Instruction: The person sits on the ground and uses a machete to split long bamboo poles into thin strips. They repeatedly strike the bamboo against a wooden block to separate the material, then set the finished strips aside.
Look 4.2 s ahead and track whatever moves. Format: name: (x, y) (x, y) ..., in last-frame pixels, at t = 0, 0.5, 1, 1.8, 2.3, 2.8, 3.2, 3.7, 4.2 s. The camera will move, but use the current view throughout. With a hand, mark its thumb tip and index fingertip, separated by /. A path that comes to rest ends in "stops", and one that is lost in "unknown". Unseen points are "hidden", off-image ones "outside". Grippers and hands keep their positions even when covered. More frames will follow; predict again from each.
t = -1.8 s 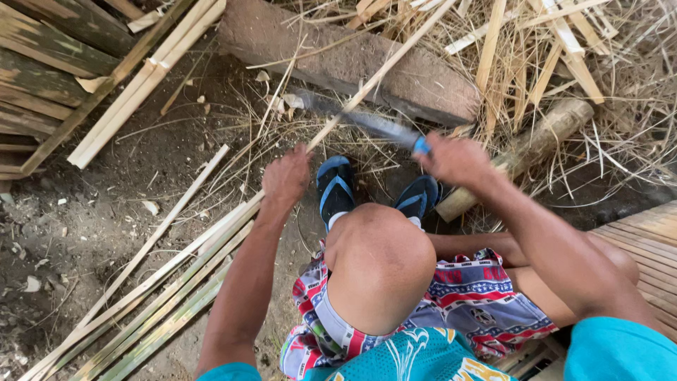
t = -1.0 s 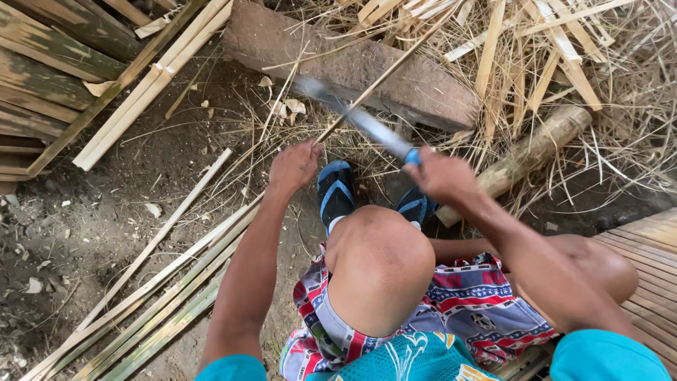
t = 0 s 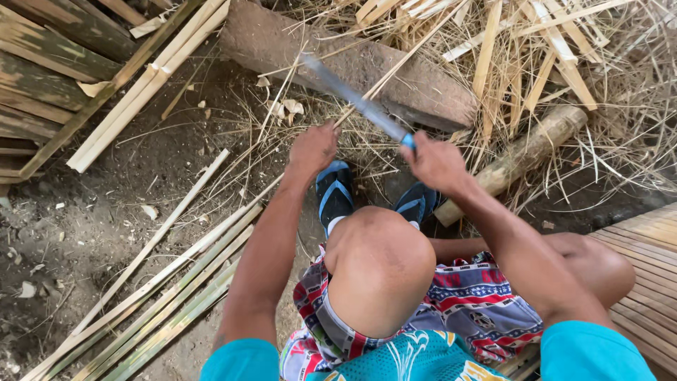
machete with blue handle: (373, 113) (452, 71) (382, 120) (416, 93) (374, 128) (414, 99) (430, 79) (391, 114) (452, 65)
long thin bamboo strip: (338, 121) (311, 147) (335, 130) (322, 138) (319, 146) (317, 157) (308, 161) (312, 161) (309, 167)
left hand: (338, 128)/(329, 133) (304, 161)/(299, 164) (334, 141)/(327, 148) (319, 152)/(313, 157) (312, 161)/(304, 160) (308, 169)/(299, 169) (307, 173)/(294, 171) (310, 171)/(307, 175) (306, 177)/(299, 190)
right hand: (403, 149)/(420, 147) (465, 110)/(476, 122) (416, 152)/(434, 149) (439, 137)/(456, 141) (411, 160)/(431, 157) (435, 140)/(456, 143) (455, 123)/(472, 128) (417, 152)/(435, 151) (463, 104)/(479, 116)

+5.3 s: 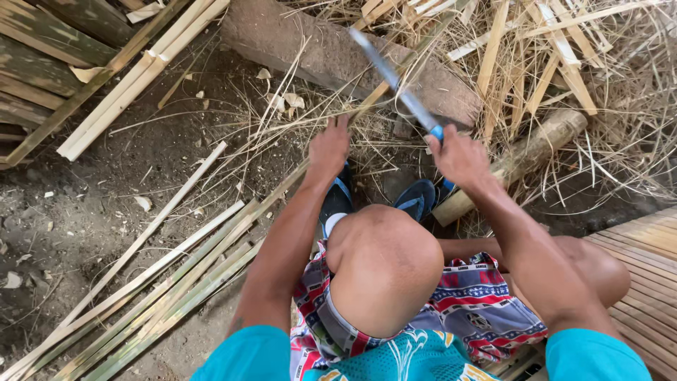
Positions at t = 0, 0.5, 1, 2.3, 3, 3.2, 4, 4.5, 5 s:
machete with blue handle: (408, 101) (416, 96) (433, 81) (370, 156) (371, 141) (437, 77) (455, 67) (426, 84) (439, 69)
long thin bamboo strip: (351, 116) (340, 137) (321, 158) (322, 155) (328, 151) (321, 157) (313, 160) (349, 122) (311, 161)
left hand: (346, 132)/(341, 119) (331, 153)/(327, 142) (314, 170)/(311, 168) (318, 167)/(306, 166) (320, 163)/(316, 164) (313, 169)/(308, 169) (313, 171)/(307, 166) (349, 135)/(349, 136) (299, 179)/(298, 168)
right hand: (429, 135)/(447, 138) (438, 138)/(451, 143) (457, 125)/(472, 135) (413, 179)/(432, 176) (411, 165)/(430, 162) (454, 118)/(470, 123) (471, 108)/(485, 120) (452, 128)/(465, 136) (461, 112)/(473, 121)

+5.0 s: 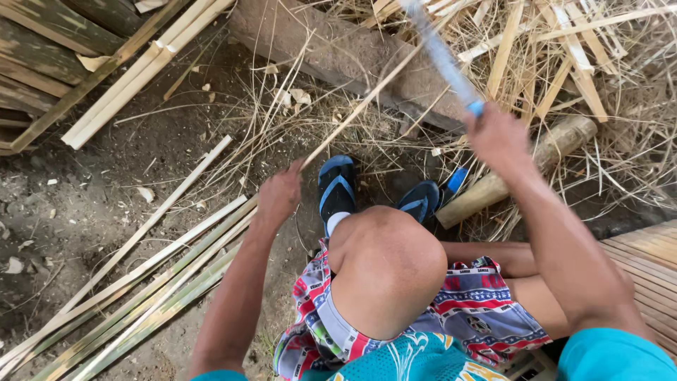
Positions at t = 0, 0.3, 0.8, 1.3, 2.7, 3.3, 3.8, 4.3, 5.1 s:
machete with blue handle: (447, 67) (388, 118) (411, 112) (364, 152) (463, 65) (392, 122) (435, 87) (420, 99) (385, 137)
long thin bamboo strip: (312, 157) (323, 151) (312, 155) (323, 150) (305, 165) (352, 118) (355, 125) (323, 148) (334, 152)
left hand: (300, 175)/(299, 163) (319, 164)/(310, 156) (303, 167)/(296, 166) (317, 161)/(311, 161) (297, 181)/(289, 178) (342, 136)/(338, 127) (346, 145)/(345, 123) (315, 164)/(309, 163) (326, 168)/(324, 170)
right hand: (468, 112)/(479, 121) (418, 153)/(441, 153) (457, 139)/(474, 143) (405, 180)/(425, 174) (475, 115)/(488, 130) (425, 155)/(445, 150) (450, 129)/(470, 134) (453, 139)/(469, 140) (433, 151)/(453, 151)

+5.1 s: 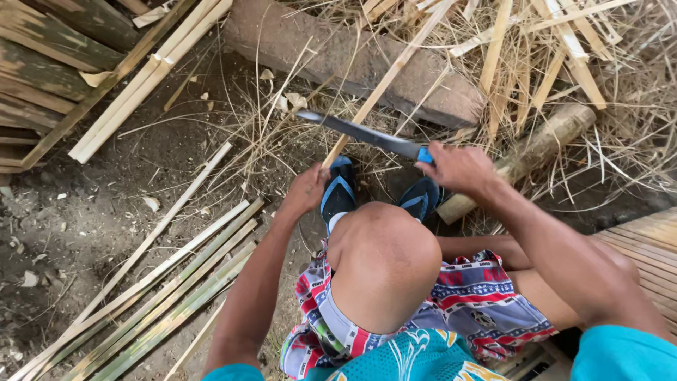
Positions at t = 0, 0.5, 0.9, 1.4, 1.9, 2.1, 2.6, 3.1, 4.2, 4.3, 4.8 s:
machete with blue handle: (381, 140) (368, 140) (378, 159) (390, 129) (441, 75) (437, 73) (445, 63) (413, 102) (386, 132) (434, 88) (395, 119)
long thin bamboo strip: (331, 157) (330, 157) (330, 159) (328, 156) (308, 170) (341, 133) (316, 160) (325, 158) (328, 150) (319, 156) (336, 154)
left hand: (324, 172)/(323, 175) (326, 172)/(316, 169) (325, 173)/(316, 173) (322, 167)/(319, 171) (301, 186)/(293, 186) (338, 139)/(330, 138) (306, 182)/(307, 170) (308, 181)/(312, 162) (324, 160)/(317, 163) (313, 170)/(307, 173) (324, 169)/(321, 166)
right hand: (428, 152)/(448, 150) (400, 177)/(420, 172) (427, 162)/(444, 153) (419, 162)/(438, 160) (465, 118)/(480, 128) (459, 119)/(474, 126) (469, 111)/(481, 118) (438, 135)/(462, 133) (423, 166)/(442, 161) (461, 132)/(479, 140) (417, 168)/(436, 168)

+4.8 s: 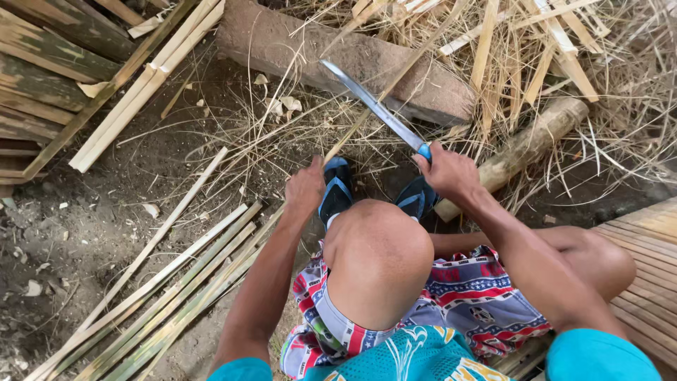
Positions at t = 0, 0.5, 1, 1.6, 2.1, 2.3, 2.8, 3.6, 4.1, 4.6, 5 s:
machete with blue handle: (387, 116) (452, 80) (435, 83) (475, 59) (520, 52) (448, 77) (451, 77) (423, 94) (452, 74) (483, 53) (378, 121)
long thin bamboo strip: (331, 153) (351, 149) (342, 143) (346, 154) (305, 170) (327, 157) (334, 158) (326, 161) (320, 162) (321, 153) (332, 137)
left hand: (319, 169)/(317, 166) (345, 169)/(340, 143) (335, 157)/(330, 156) (342, 168)/(336, 159) (295, 184)/(289, 183) (324, 167)/(319, 176) (331, 163)/(326, 182) (323, 169)/(316, 182) (314, 172)/(307, 170) (314, 165)/(307, 158) (327, 149)/(315, 151)
right hand: (410, 164)/(429, 163) (468, 122)/(484, 131) (451, 133)/(471, 138) (483, 108)/(498, 114) (522, 103)/(531, 121) (468, 127)/(484, 135) (462, 128)/(478, 135) (446, 144)/(463, 145) (465, 124)/(480, 134) (488, 101)/(504, 113) (407, 160)/(425, 161)

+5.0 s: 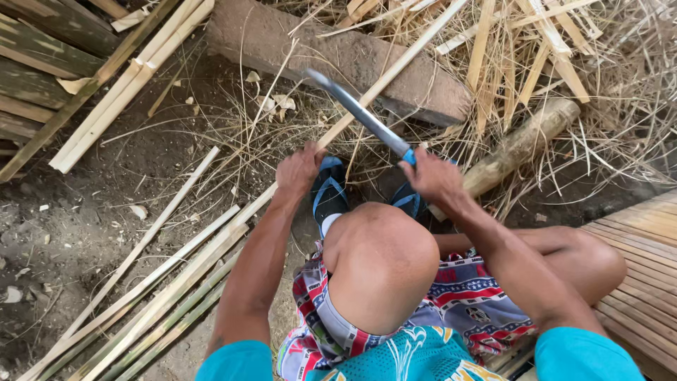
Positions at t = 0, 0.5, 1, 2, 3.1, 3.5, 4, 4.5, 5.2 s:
machete with blue handle: (372, 124) (462, 66) (401, 96) (368, 117) (461, 65) (428, 78) (376, 142) (382, 142) (413, 76)
long thin bamboo strip: (326, 140) (317, 160) (315, 153) (320, 149) (342, 132) (313, 149) (314, 152) (310, 151) (318, 145)
left hand: (322, 151)/(309, 154) (313, 171)/(301, 170) (311, 160)/(305, 162) (312, 155)/(313, 164) (330, 145)/(328, 140) (316, 164)/(302, 159) (310, 162)/(303, 165) (303, 162)/(300, 154) (315, 162)/(309, 140)
right hand: (403, 163)/(420, 163) (472, 114)/(488, 124) (429, 139)/(448, 144) (396, 157)/(415, 157) (481, 119)/(496, 130) (449, 131)/(464, 138) (409, 172)/(428, 170) (417, 176)/(434, 171) (435, 129)/(460, 125)

